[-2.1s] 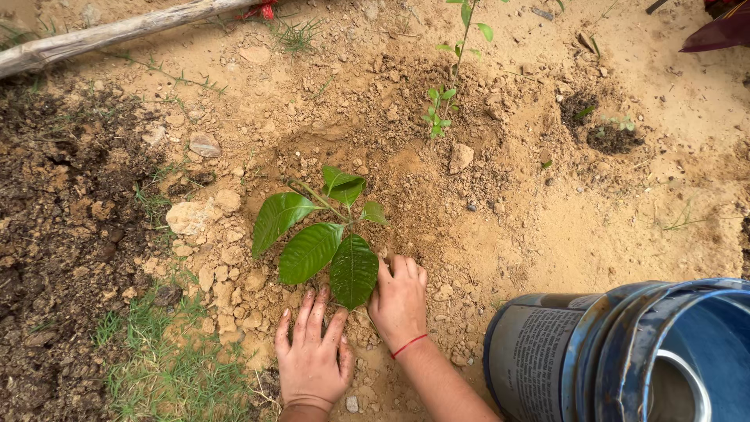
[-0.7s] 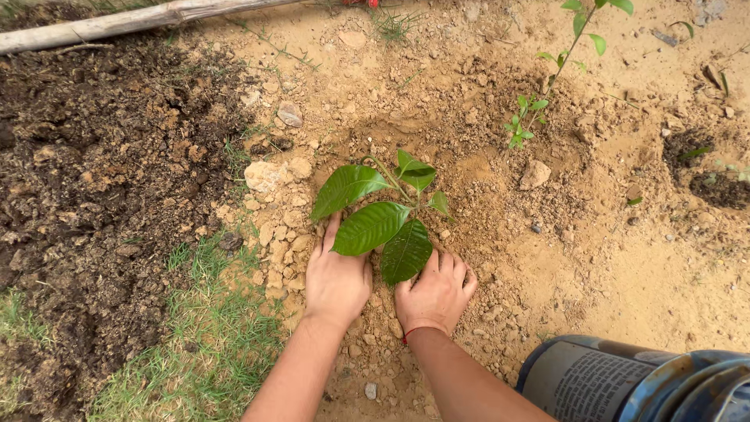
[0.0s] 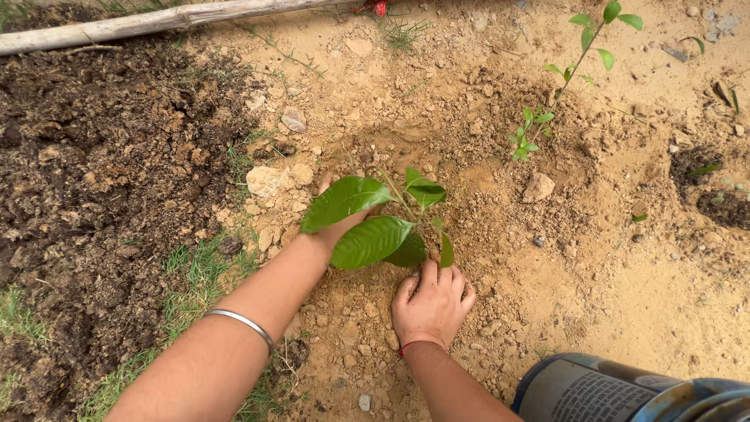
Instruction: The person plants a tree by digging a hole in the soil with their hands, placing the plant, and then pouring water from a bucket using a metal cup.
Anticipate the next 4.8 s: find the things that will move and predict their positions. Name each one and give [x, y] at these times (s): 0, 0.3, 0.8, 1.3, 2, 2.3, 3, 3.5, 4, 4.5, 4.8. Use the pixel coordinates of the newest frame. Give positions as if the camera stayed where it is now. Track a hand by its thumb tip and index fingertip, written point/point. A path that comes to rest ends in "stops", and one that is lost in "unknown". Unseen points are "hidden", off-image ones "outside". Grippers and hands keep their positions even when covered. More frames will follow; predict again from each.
loose sandy brown soil: [346, 211] [338, 241] [407, 215] [330, 230] [335, 177] [356, 234] [359, 258] [359, 258] [388, 255] [342, 171] [358, 199]
left hand: [373, 226]/[382, 202] [362, 281]/[365, 256] [424, 228]/[427, 203] [345, 258]/[350, 240] [365, 200]/[360, 160] [342, 213]/[363, 205] [363, 310]/[350, 269] [358, 328]/[350, 280] [365, 336]/[352, 285] stops
right hand: [413, 278]/[430, 259] [412, 275]/[430, 259] [411, 276]/[430, 263] [413, 274]/[429, 266] [412, 277]/[428, 267] [415, 277]/[430, 264] [419, 278]/[432, 265] [419, 271]/[428, 260] [371, 270]/[377, 262] [305, 161]/[346, 133] [330, 184]/[344, 193]

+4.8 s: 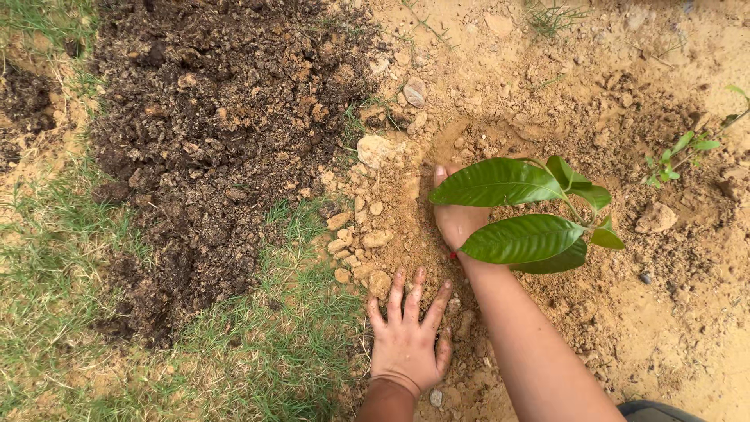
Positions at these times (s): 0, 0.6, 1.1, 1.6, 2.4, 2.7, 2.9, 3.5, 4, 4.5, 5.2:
loose sandy brown soil: [463, 193] [516, 271] [472, 231] [462, 218] [461, 223] [467, 251] [461, 235] [454, 216] [470, 241] [509, 246] [457, 227]
left hand: [444, 336]/[444, 281] [447, 336]/[445, 283] [447, 335]/[445, 283] [444, 340]/[441, 290] [444, 339]/[440, 290] [445, 341]/[435, 294] [444, 340]/[435, 295] [443, 342]/[443, 285] [441, 340]/[439, 287] [445, 340]/[444, 284] [447, 343]/[438, 294]
right hand: [438, 172]/[445, 183] [488, 276]/[502, 256] [443, 233]/[455, 215] [434, 221]/[441, 202] [432, 219]/[437, 213] [436, 260]/[451, 245] [430, 235]/[452, 236] [429, 219]/[435, 202] [442, 253]/[456, 244] [496, 254]/[513, 244] [425, 226]/[434, 211]

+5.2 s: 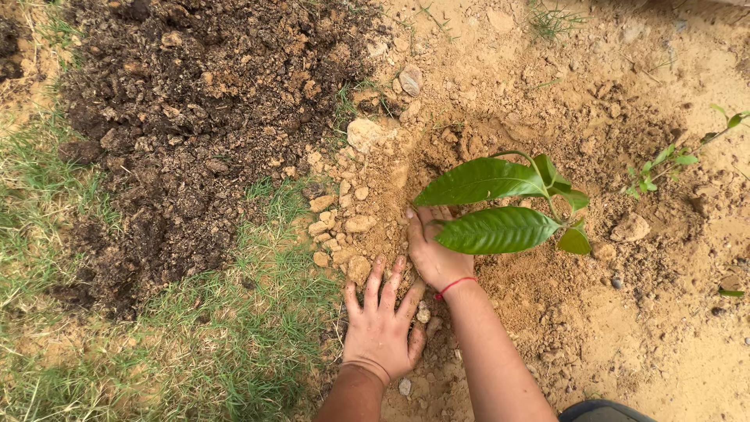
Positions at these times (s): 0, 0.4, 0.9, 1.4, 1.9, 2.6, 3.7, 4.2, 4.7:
loose sandy brown soil: [439, 217] [440, 218] [451, 230] [464, 259] [463, 263] [437, 229] [507, 230] [499, 291] [486, 280]
right hand: [409, 214]/[419, 200] [407, 213]/[424, 197] [432, 229]/[442, 220] [438, 260]/[455, 247] [442, 279]/[449, 253] [413, 219]/[419, 204] [483, 213]/[507, 193] [477, 301]/[498, 293] [460, 309]/[482, 278]

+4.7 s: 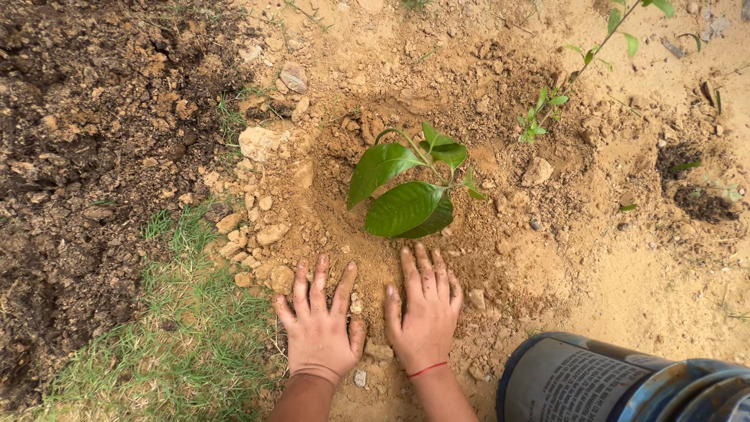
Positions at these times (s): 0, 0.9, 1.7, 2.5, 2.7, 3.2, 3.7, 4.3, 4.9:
loose sandy brown soil: [410, 252] [364, 231] [345, 161] [349, 156] [333, 177] [385, 222] [410, 175] [315, 178] [311, 208]
left hand: [358, 315]/[349, 263] [348, 279]/[339, 231] [364, 165]/[372, 135] [365, 168]/[381, 147] [343, 199]/[353, 176] [405, 235]/[411, 220] [444, 180]/[440, 147] [326, 199]/[327, 181] [340, 238]/[333, 190]
right hand: [392, 286]/[407, 250] [406, 266]/[413, 241] [405, 270]/[412, 244] [408, 271]/[413, 244] [406, 270]/[418, 249] [408, 266]/[421, 248] [407, 269]/[419, 245] [408, 270]/[422, 254] [408, 270]/[422, 253]

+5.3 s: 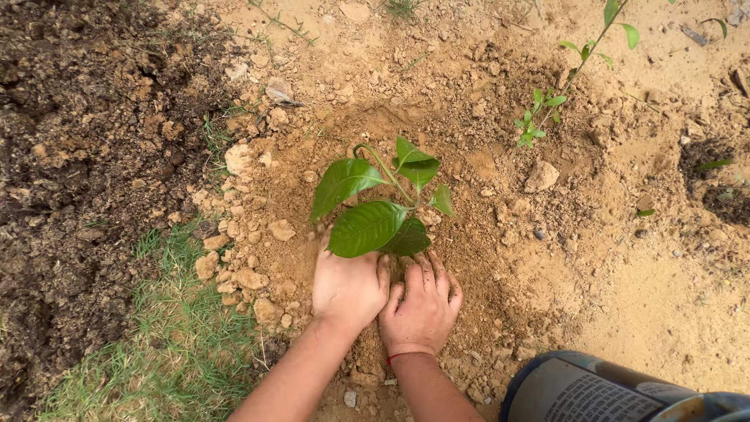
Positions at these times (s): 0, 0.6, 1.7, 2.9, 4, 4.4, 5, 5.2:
loose sandy brown soil: [357, 240] [377, 243] [406, 204] [399, 125] [378, 116] [404, 117] [418, 155] [416, 165]
right hand: [398, 283]/[410, 262] [395, 278]/[406, 258] [374, 215]/[379, 191] [381, 107]/[404, 91] [358, 151]/[351, 110] [362, 133]/[386, 87] [385, 175]/[400, 148] [398, 144]/[401, 137]

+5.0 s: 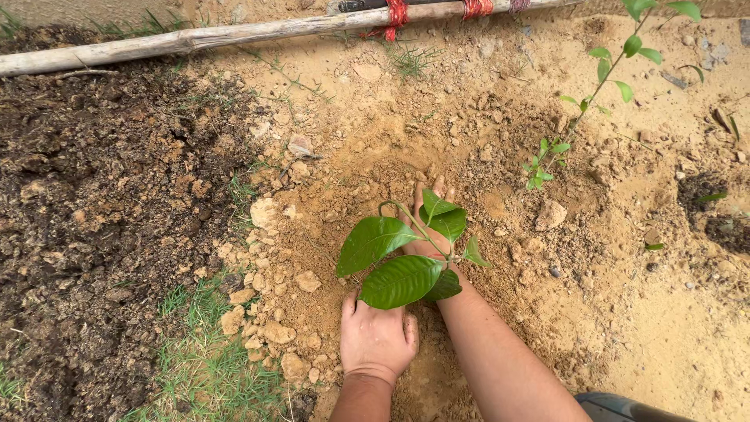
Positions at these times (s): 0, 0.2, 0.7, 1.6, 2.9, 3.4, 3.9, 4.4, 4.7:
loose sandy brown soil: [428, 199] [427, 209] [424, 242] [429, 298] [419, 266] [355, 299] [391, 272] [451, 236] [428, 276]
left hand: [412, 318]/[400, 289] [412, 318]/[400, 288] [411, 318]/[399, 296] [401, 321]/[387, 315] [458, 262]/[452, 245] [364, 328]/[353, 292] [414, 283]/[423, 251] [500, 255]/[479, 203] [469, 285]/[475, 276]
right hand: [398, 220]/[410, 193] [409, 192]/[410, 183] [414, 223]/[398, 208] [410, 319]/[427, 290] [418, 327]/[445, 292] [420, 321]/[432, 300] [416, 323]/[428, 302] [417, 327]/[431, 299] [417, 327]/[426, 313]

